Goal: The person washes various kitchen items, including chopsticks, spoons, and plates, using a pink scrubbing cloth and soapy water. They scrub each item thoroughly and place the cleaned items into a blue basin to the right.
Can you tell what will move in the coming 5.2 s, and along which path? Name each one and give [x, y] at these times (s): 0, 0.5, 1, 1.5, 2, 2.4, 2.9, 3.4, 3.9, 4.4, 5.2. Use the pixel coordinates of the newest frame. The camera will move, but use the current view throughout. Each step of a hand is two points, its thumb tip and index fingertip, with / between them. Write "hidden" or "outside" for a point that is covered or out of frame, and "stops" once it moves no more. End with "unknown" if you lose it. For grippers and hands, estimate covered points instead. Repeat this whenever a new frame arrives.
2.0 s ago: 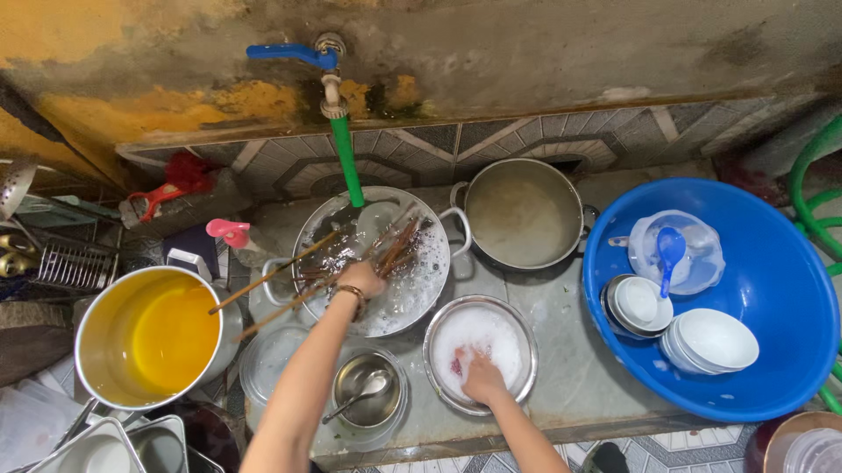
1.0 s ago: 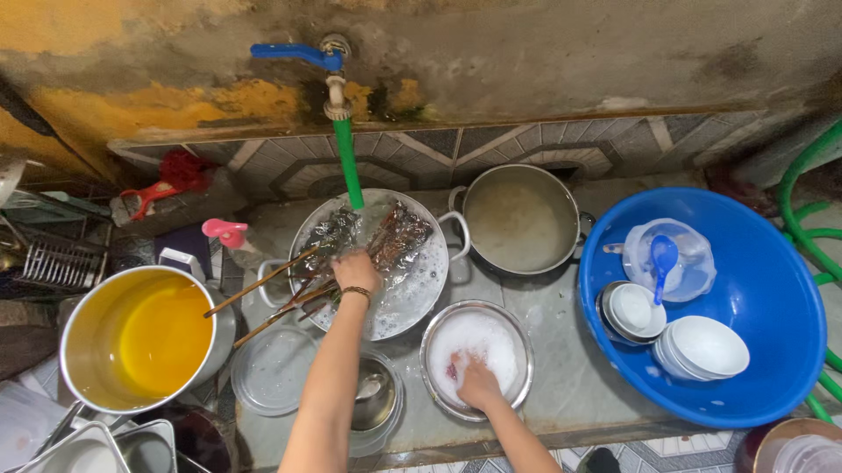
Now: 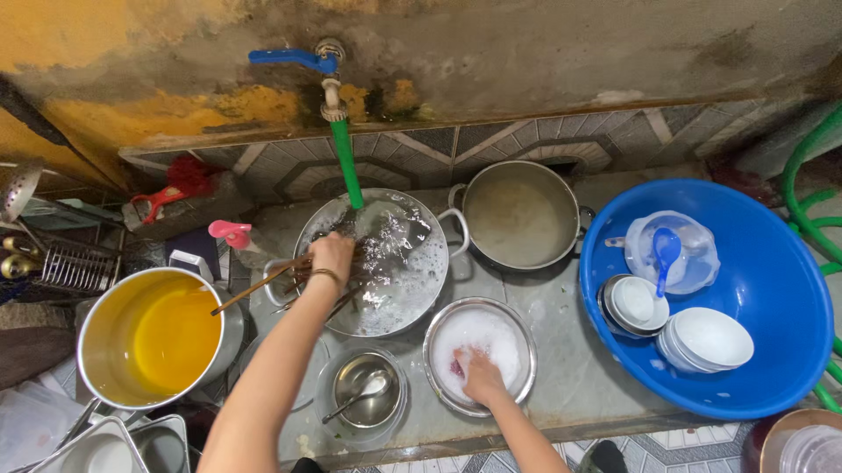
pink scrubbing cloth: [462, 363] [479, 354] [504, 350] [529, 348] [524, 351] [538, 309] [514, 326] [520, 344] [496, 361] [510, 338] [524, 346]
bunch of brown chopsticks: [322, 263] [357, 254] [466, 355] [480, 366] [519, 344] [480, 370] [478, 382] [486, 354] [487, 371] [487, 374] [478, 367]
left hand: [338, 253]/[338, 246] [335, 272]/[332, 264] [469, 370]/[457, 343] [494, 375]/[490, 375] [519, 361]/[530, 374] [479, 390]/[484, 384] [484, 417]/[477, 407] [491, 373]/[475, 354] [498, 385]/[497, 390] [499, 387]/[501, 395] [472, 368]/[486, 395]
right hand: [470, 386]/[457, 351] [472, 354]/[475, 341] [497, 368]/[494, 343] [514, 339]/[512, 338] [509, 355]/[510, 332] [550, 295]/[537, 291] [500, 339]/[518, 319] [507, 334]/[518, 326] [492, 367]/[491, 342] [501, 335]/[500, 327] [534, 340]/[522, 326]

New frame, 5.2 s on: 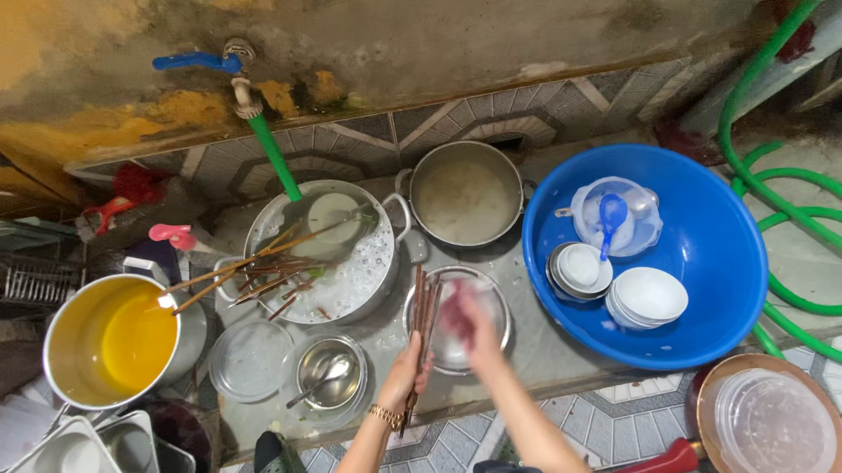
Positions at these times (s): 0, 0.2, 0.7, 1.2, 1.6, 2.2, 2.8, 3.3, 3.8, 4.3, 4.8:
pink scrubbing cloth: [458, 311] [443, 298] [439, 296] [418, 319] [425, 336] [505, 302] [503, 261] [493, 263] [510, 258] [520, 248] [526, 265]
bunch of brown chopsticks: [420, 335] [434, 343] [424, 335] [422, 309] [430, 292] [410, 328] [425, 316] [427, 317] [429, 327] [450, 331] [533, 252]
left hand: [413, 336]/[428, 360] [427, 347]/[436, 380] [429, 341]/[430, 369] [432, 346]/[426, 339] [409, 332]/[408, 319] [392, 351]/[390, 335] [425, 351]/[434, 362] [428, 352]/[436, 362] [430, 356]/[436, 360] [442, 350]/[456, 367] [469, 356]/[451, 311]
right hand: [466, 305]/[457, 293] [431, 300]/[430, 302] [425, 299]/[426, 289] [409, 329]/[410, 316] [411, 347]/[414, 325] [488, 307]/[485, 308] [499, 263]/[495, 255] [496, 255]/[492, 245] [504, 252]/[504, 240] [516, 240]/[510, 231] [512, 266]/[519, 256]

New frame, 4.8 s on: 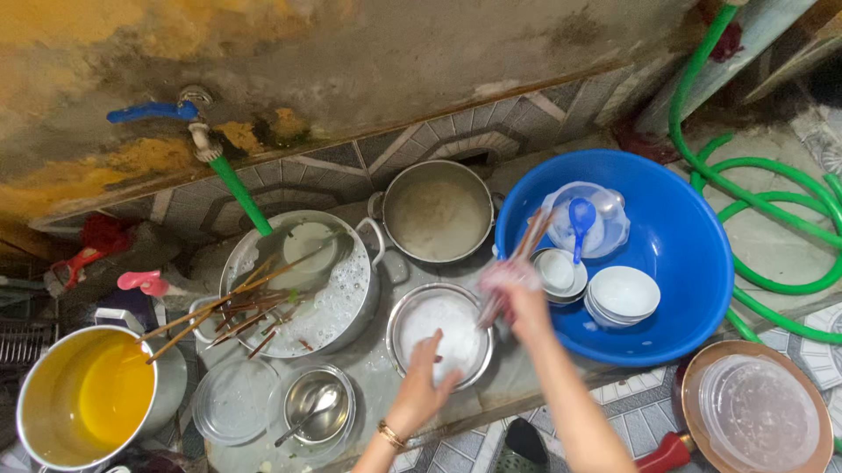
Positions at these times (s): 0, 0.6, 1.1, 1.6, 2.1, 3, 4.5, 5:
pink scrubbing cloth: [507, 280] [475, 305] [455, 358] [456, 362] [452, 365] [445, 371] stops
bunch of brown chopsticks: [516, 265] [535, 238] stops
bunch of brown chopsticks: [250, 317] [246, 322] [275, 320] [288, 314] [313, 281] [307, 300] hidden [278, 315]
left hand: [459, 376]/[438, 332] [275, 315]/[238, 301] [282, 347]/[274, 339] [290, 311]/[281, 322] [336, 291]/[299, 278] [314, 302]/[303, 310] [286, 322]/[290, 321] [279, 310]/[281, 298]
right hand: [494, 282]/[499, 272] [464, 305]/[461, 294] [444, 363]/[444, 348] [447, 367]/[445, 350] [445, 370]/[442, 352] [438, 375]/[437, 356] [438, 375]/[441, 357] [442, 376]/[438, 365]

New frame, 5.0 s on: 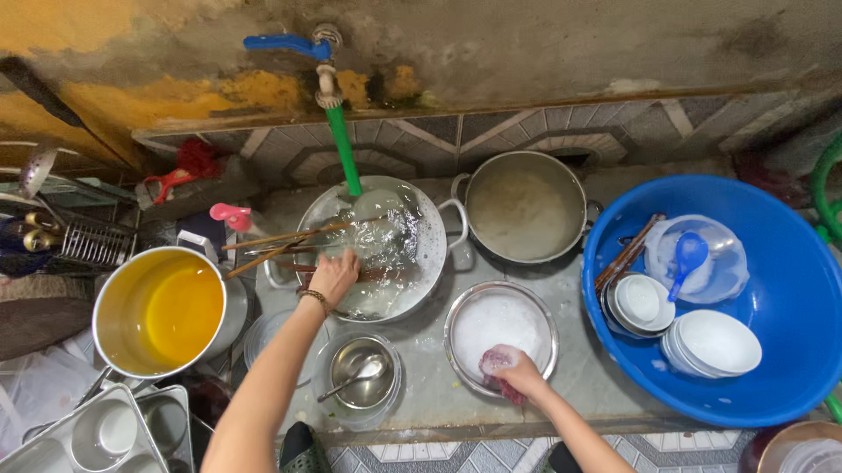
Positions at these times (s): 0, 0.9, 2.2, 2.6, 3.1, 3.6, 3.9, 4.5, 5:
pink scrubbing cloth: [499, 367] [498, 345] [510, 335] [514, 340] [514, 328] [520, 340] [511, 347] [543, 326] [543, 303]
bunch of brown chopsticks: [353, 275] [392, 252] [398, 269] [477, 343] [475, 368] [467, 348] [480, 350] [494, 356] [493, 360]
left hand: [349, 268]/[352, 258] [396, 286]/[382, 265] [387, 309]/[387, 302] [476, 372]/[479, 377] [477, 393]/[471, 380] [473, 381]/[469, 374] [481, 378]/[481, 364] [488, 393]/[490, 390] [482, 383]/[489, 391]
right hand: [494, 373]/[490, 361] [490, 368]/[487, 337] [495, 352]/[494, 322] [515, 330]/[507, 323] [509, 339]/[511, 321] [517, 346]/[505, 321] [496, 343]/[499, 324] [561, 311]/[550, 308] [540, 291]/[532, 288]

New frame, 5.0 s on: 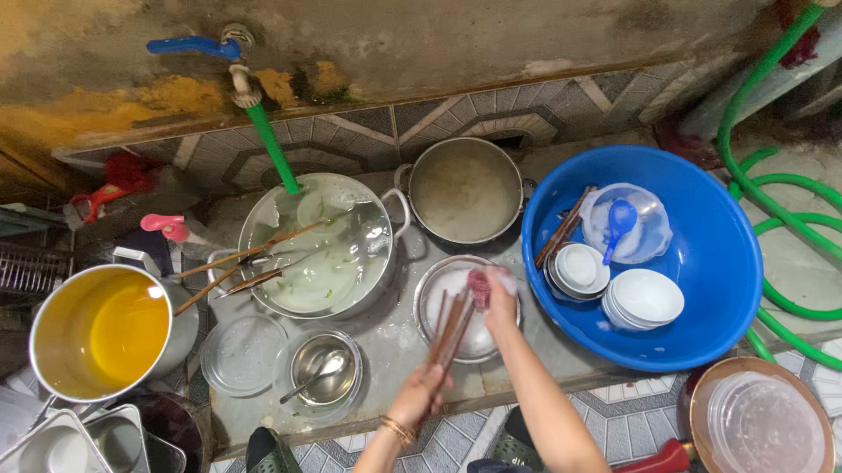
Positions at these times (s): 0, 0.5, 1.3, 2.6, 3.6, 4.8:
pink scrubbing cloth: [487, 285] [489, 292] [445, 336] [461, 302] [439, 324] [457, 300]
bunch of brown chopsticks: [445, 344] [442, 350] [443, 318] [460, 302] [423, 311] [443, 336]
left hand: [436, 368]/[444, 375] [439, 375]/[446, 389] [444, 353]/[445, 364] [435, 349]/[423, 335] [420, 343]/[413, 352] [438, 358]/[442, 394]
right hand: [482, 273]/[476, 272] [495, 276]/[489, 270] [439, 329]/[439, 312] [446, 300]/[453, 290] [439, 327]/[439, 308] [451, 303]/[448, 297]

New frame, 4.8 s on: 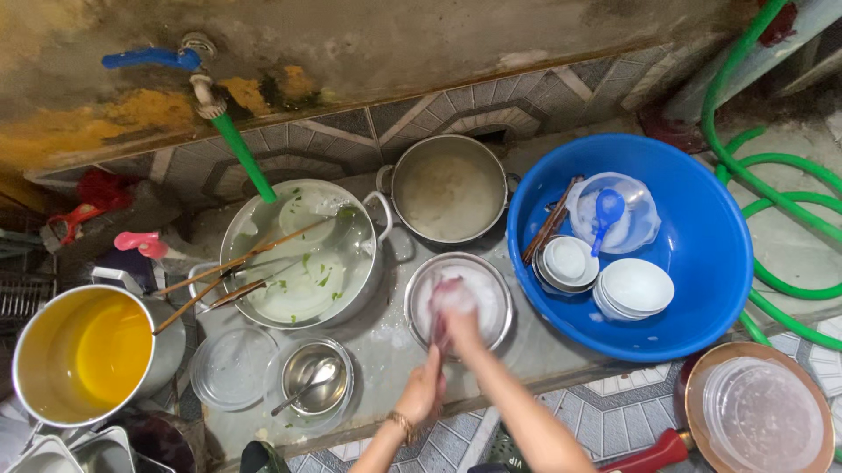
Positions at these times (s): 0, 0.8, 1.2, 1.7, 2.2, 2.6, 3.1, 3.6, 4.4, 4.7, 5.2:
pink scrubbing cloth: [450, 298] [541, 242] [484, 289] [459, 316] [444, 312] [446, 326] [446, 324] [454, 317] [483, 302] [550, 236] [461, 310]
bunch of brown chopsticks: [438, 335] [539, 234] [561, 214] stops
metal spoon: [308, 386] [308, 386] [318, 367] [391, 341] [409, 329] [425, 318] [447, 303] [460, 299] [495, 269] [572, 185] [572, 185]
small steel bowl: [314, 378] [314, 378] [314, 378] [380, 348] [378, 350] [378, 350] [378, 350] [378, 350] [378, 350] [388, 344] [375, 352]
clear round plastic container: [312, 389] [312, 389] [312, 389] [372, 358] [377, 356] [377, 356] [377, 356] [377, 356] [377, 356] [377, 356] [369, 357]
left hand: [433, 357]/[439, 393] [368, 371]/[364, 356] [346, 376]/[342, 368] [406, 352]/[395, 343] [442, 354]/[450, 346] [442, 347]/[436, 340] [435, 347]/[429, 339] [446, 344]/[446, 342] [420, 338]/[414, 340] [378, 352]/[376, 317] [419, 372]/[401, 369]
right hand: [444, 302]/[440, 296] [526, 238]/[526, 227] [474, 295]/[473, 276] [460, 341]/[452, 327] [438, 316]/[435, 306] [450, 318]/[447, 302] [441, 316]/[438, 303] [447, 316]/[443, 297] [484, 290]/[475, 287] [560, 220]/[547, 214] [453, 336]/[450, 307]

